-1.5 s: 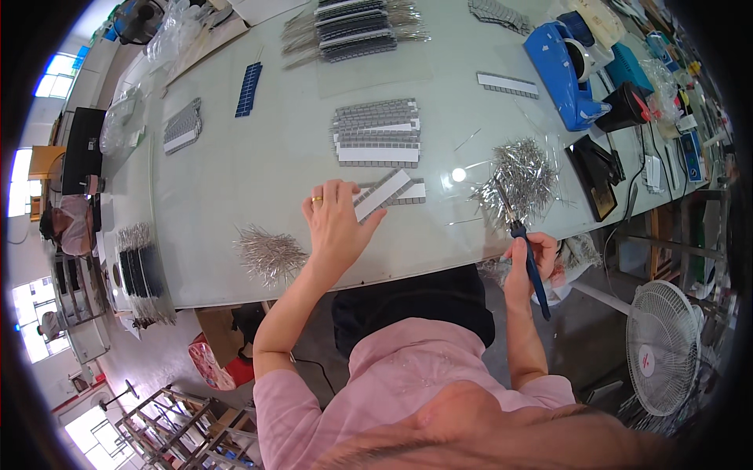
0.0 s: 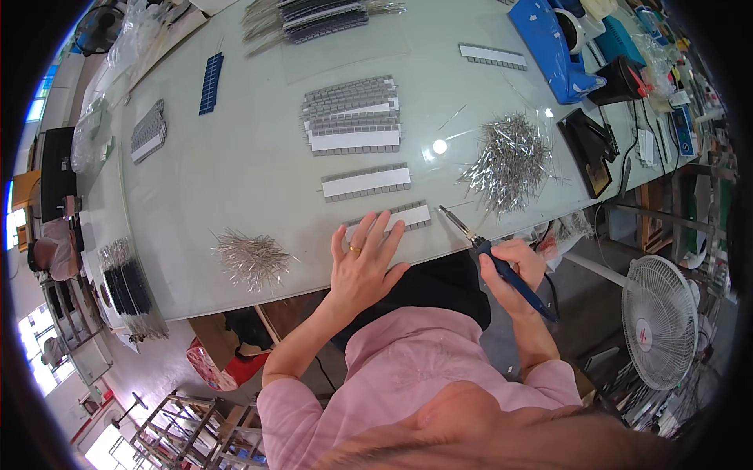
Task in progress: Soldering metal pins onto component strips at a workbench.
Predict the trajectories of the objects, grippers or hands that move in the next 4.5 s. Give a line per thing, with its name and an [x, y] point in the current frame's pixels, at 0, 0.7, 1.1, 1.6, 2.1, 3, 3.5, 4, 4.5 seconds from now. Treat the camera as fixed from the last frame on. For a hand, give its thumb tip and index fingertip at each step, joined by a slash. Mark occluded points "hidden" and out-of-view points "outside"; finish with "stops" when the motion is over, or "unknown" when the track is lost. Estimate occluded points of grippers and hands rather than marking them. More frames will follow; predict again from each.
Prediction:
blue soldering iron: [494, 261] [490, 260] [493, 255] [502, 250] [441, 268] [406, 266] [410, 261] [499, 234] [509, 238]
thin metal pin: hidden hidden hidden [289, 257] [322, 240] [325, 239] [323, 239] [323, 239] hidden
left hand: [402, 265]/[401, 225] [404, 265]/[404, 224] [397, 271]/[394, 232] [311, 286]/[305, 263] [349, 263]/[335, 236] [353, 267]/[343, 236] [318, 279]/[319, 262] [421, 271]/[400, 223] [414, 273]/[398, 230]
right hand: [483, 257]/[497, 251] [477, 257]/[488, 251] [481, 252]/[491, 248] [493, 251]/[503, 246] [430, 269]/[440, 259] [396, 269]/[400, 260] [396, 261]/[404, 255] [495, 226]/[501, 228] [502, 233]/[512, 232]

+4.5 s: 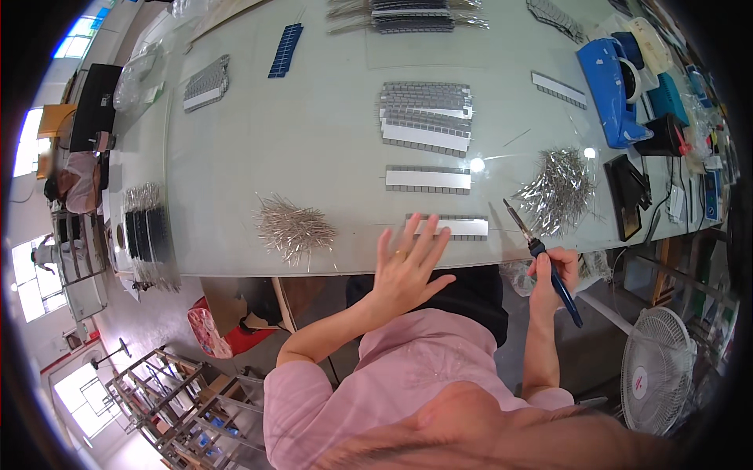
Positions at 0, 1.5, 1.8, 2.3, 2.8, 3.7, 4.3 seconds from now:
blue soldering iron: [545, 260] [457, 266] [455, 266] [488, 262] [527, 260] [547, 232] [549, 236]
grey and white component strip: [447, 228] [446, 226] [446, 226] [446, 226] [450, 231] [409, 42] [412, 45]
grey and white component strip: [428, 180] [428, 180] [428, 180] [428, 180] [428, 180] [428, 180] [427, 210]
left hand: [450, 276]/[446, 232] [409, 264]/[386, 224] [408, 264]/[386, 224] [412, 267]/[391, 227] [453, 269]/[457, 230] [405, 49]/[414, 36] [423, 253]/[432, 213]
right hand: [540, 254]/[549, 255] [446, 265]/[457, 258] [445, 263]/[456, 257] [476, 256]/[485, 252] [524, 253]/[530, 252] [545, 222]/[549, 222] [547, 224]/[554, 221]

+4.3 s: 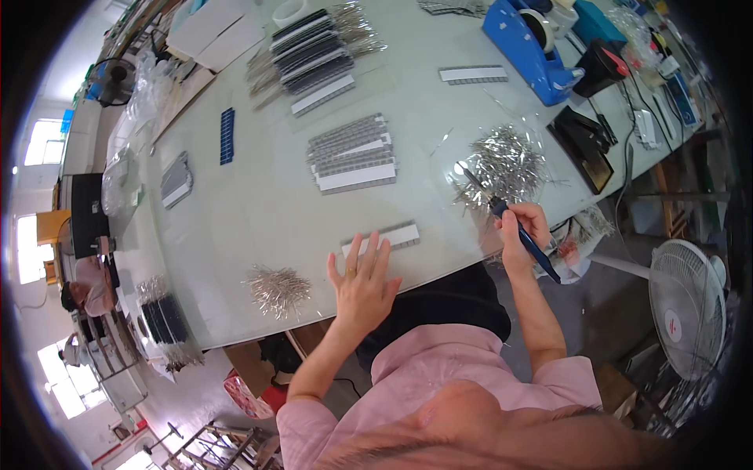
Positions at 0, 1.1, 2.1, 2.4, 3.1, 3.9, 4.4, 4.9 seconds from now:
blue soldering iron: [511, 223] [510, 258] [495, 249] [481, 265] [489, 226] [458, 247] [433, 265] [413, 273]
left hand: [395, 279]/[389, 242] [398, 269]/[408, 238] [407, 273]/[404, 242] [408, 272]/[405, 240] [315, 296]/[299, 277] [354, 287]/[329, 263] [362, 281]/[339, 256] [367, 282]/[345, 254]
right hand: [504, 212]/[511, 207] [504, 251]/[515, 248] [487, 242]/[495, 244] [467, 261]/[481, 258] [492, 223]/[485, 208] [450, 246]/[455, 234] [426, 269]/[429, 254] [408, 276]/[410, 265]

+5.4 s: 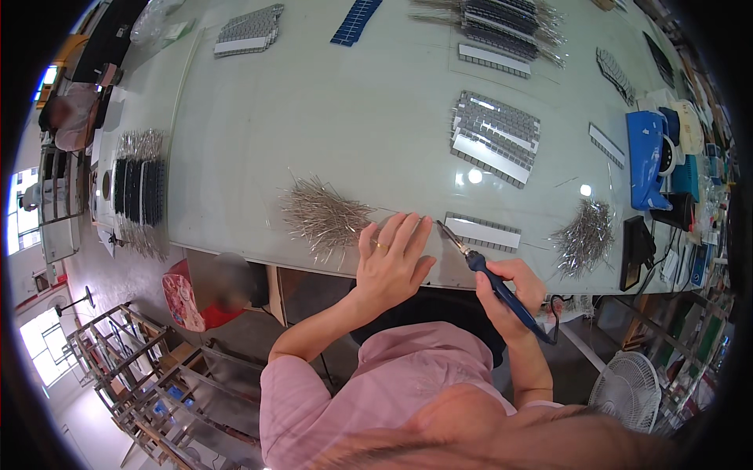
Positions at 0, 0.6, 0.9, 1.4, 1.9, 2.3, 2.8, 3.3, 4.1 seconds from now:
blue soldering iron: [489, 275] [498, 268] [543, 270] [561, 274] [580, 266] [571, 264] [566, 263] [569, 267] [575, 261]
grey and white component strip: [482, 233] [482, 233] [481, 232] [479, 237] [491, 288] [501, 53] [494, 61] [497, 70] [497, 70]
grey and white component strip: [489, 159] [489, 159] [489, 159] [489, 159] [489, 159] [489, 159] [489, 159] [489, 159] [481, 223]
right hand: [479, 274]/[493, 266] [489, 267]/[498, 260] [540, 270]/[548, 264] [560, 270]/[564, 268] [581, 262]/[583, 258] [568, 260]/[575, 259] [561, 260]/[569, 260] [564, 262]/[573, 261] [573, 257]/[580, 254]

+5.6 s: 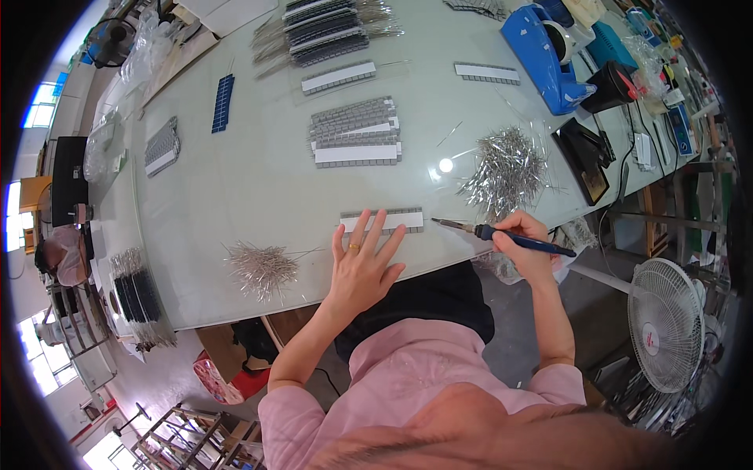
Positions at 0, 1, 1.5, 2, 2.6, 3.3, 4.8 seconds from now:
blue soldering iron: [500, 236] [511, 244] [459, 249] [436, 252] [416, 248] [405, 249] [531, 210]
grey and white component strip: [381, 221] [386, 221] [386, 221] [386, 221] [386, 221] [386, 221] [405, 236]
thin metal pin: hidden hidden [306, 253] [308, 249] [325, 227] hidden hidden
left hand: [399, 264]/[402, 228] [332, 267]/[316, 234] [330, 270]/[311, 245] [329, 272]/[308, 249] [346, 257]/[324, 227] unknown
right hand: [492, 234]/[498, 229] [504, 243]/[512, 235] [451, 251]/[459, 242] [426, 252]/[434, 242] [408, 251]/[413, 237] [395, 250]/[400, 237] [525, 200]/[528, 196]

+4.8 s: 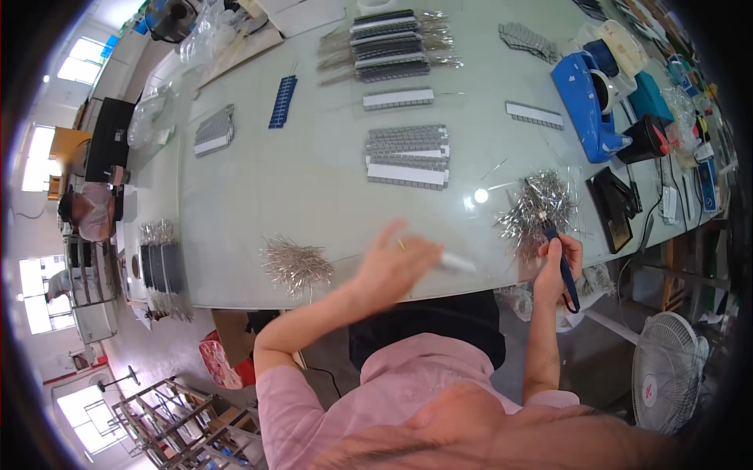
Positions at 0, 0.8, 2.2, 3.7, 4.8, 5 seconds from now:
blue soldering iron: [557, 249] [546, 245] [517, 287] [516, 295] [432, 296] [422, 305]
grey and white component strip: [438, 257] [397, 97] stops
grey and white component strip: [406, 175] [405, 189] [412, 252] [424, 255] stops
left hand: [420, 263]/[435, 248] [407, 218]/[413, 185] [417, 289]/[424, 257] [362, 283]/[348, 257] unknown
right hand: [552, 239]/[555, 235] [542, 240]/[549, 235] [510, 284]/[518, 278] [511, 294]/[519, 288] [423, 296]/[428, 288] [419, 304]/[419, 298]

